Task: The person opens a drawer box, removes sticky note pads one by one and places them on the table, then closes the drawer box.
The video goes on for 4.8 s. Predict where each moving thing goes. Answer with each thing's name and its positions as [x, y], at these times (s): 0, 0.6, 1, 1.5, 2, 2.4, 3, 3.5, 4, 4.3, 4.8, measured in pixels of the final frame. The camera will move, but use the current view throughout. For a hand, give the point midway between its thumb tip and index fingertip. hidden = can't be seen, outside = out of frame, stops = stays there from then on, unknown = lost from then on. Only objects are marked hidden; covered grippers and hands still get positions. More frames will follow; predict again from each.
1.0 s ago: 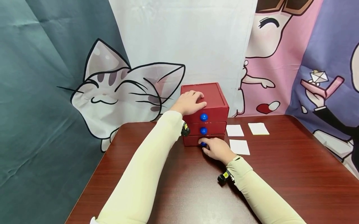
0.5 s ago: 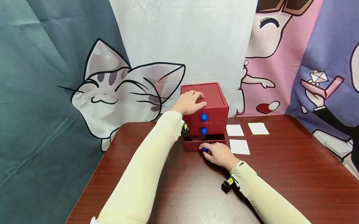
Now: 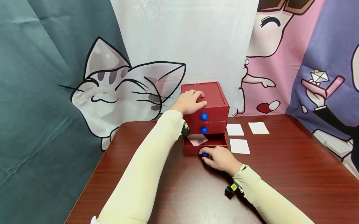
pale pink sticky note pad: [197, 139] [197, 139] [197, 139] [197, 139] [197, 139] [195, 147] [194, 148] [195, 144] [200, 146] [206, 145] [226, 136]
right hand: [201, 157] [202, 162] [204, 165] [206, 167] [202, 161] [195, 152] [198, 151] [201, 149] [205, 148] [211, 147] [232, 136]

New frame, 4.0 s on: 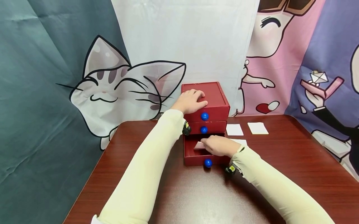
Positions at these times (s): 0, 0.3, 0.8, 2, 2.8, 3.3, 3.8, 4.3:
pale pink sticky note pad: [200, 146] [206, 145] [226, 136] [261, 143] [265, 145] [264, 144] [267, 146] [267, 146]
right hand: [205, 148] [210, 147] [231, 136] [264, 148] [264, 151] [262, 151] [250, 149] [214, 164]

